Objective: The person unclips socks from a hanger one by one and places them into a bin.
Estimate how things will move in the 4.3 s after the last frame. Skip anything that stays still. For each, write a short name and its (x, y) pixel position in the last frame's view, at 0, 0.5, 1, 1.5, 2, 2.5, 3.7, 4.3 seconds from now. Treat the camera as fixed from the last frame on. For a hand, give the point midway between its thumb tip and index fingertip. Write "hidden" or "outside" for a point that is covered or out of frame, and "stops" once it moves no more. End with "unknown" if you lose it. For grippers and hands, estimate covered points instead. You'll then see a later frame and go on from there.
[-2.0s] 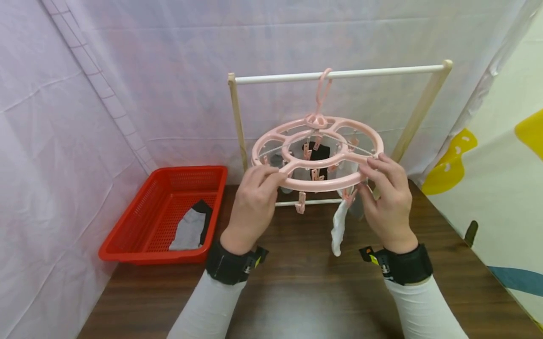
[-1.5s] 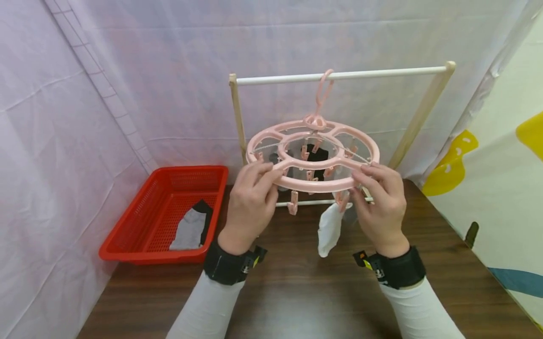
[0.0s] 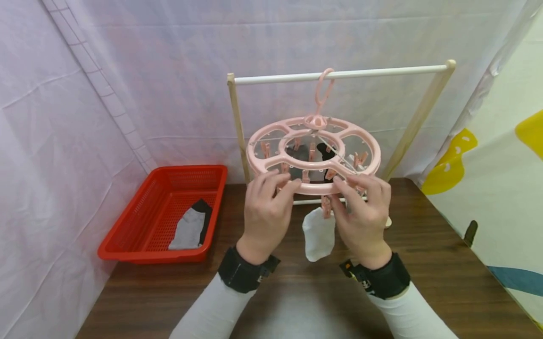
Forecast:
white sock: (319, 234) (319, 234) (319, 234) (319, 234) (319, 234) (319, 234) (306, 229) (300, 231)
left hand: (293, 185) (286, 180) (280, 177) (278, 177) (288, 181) (289, 209) (303, 217) (302, 222)
right hand: (332, 183) (350, 175) (354, 175) (347, 178) (341, 179) (341, 178) (343, 178) (335, 200)

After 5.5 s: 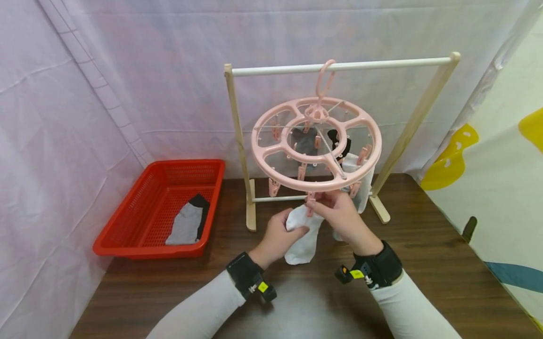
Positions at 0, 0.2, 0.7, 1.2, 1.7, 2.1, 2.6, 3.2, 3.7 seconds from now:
white sock: (303, 234) (302, 235) (304, 236) (303, 238) (302, 236) (293, 242) (274, 239) (250, 221) (205, 198)
left hand: (304, 222) (304, 222) (305, 223) (304, 222) (303, 222) (295, 227) (274, 224) (248, 204) (198, 175)

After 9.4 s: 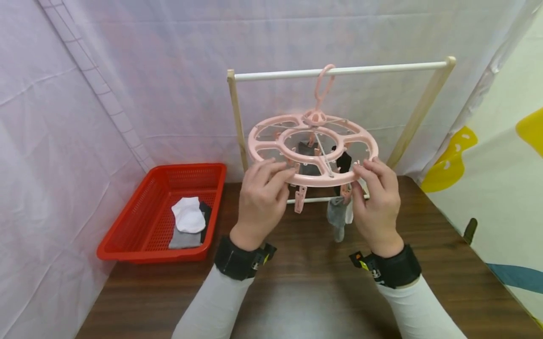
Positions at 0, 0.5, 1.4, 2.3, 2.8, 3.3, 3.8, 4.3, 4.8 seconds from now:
left hand: (286, 175) (290, 176) (297, 179) (295, 179) (287, 176) (285, 174) (288, 175) (293, 177) (289, 173)
right hand: (352, 171) (346, 175) (342, 177) (362, 164) (360, 166) (356, 169) (349, 173) (340, 176) (345, 174)

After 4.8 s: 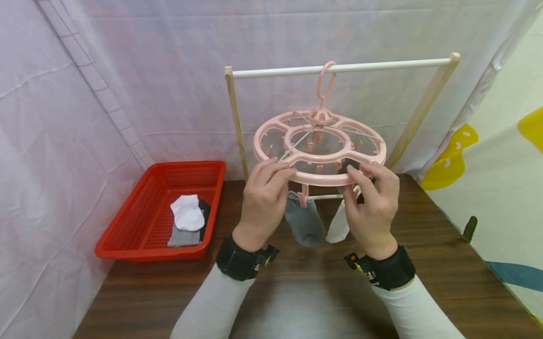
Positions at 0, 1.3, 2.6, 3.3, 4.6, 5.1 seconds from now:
gray sock: (305, 221) (305, 221) (311, 223) (314, 231) stops
left hand: (289, 172) (278, 190) (309, 213) (313, 223) stops
right hand: (346, 173) (358, 167) (331, 190) (316, 194) (313, 197) (313, 198)

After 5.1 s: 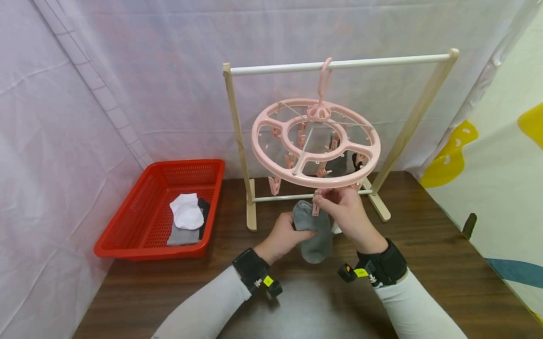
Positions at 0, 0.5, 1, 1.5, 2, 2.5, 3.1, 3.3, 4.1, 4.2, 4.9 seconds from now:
gray sock: (313, 232) (302, 230) (274, 224) (233, 199) (200, 197) (187, 205) (191, 218) stops
left hand: (314, 225) (303, 227) (273, 219) (234, 190) (200, 183) (186, 191) (186, 198) (188, 196) (243, 194) (251, 191) (289, 181)

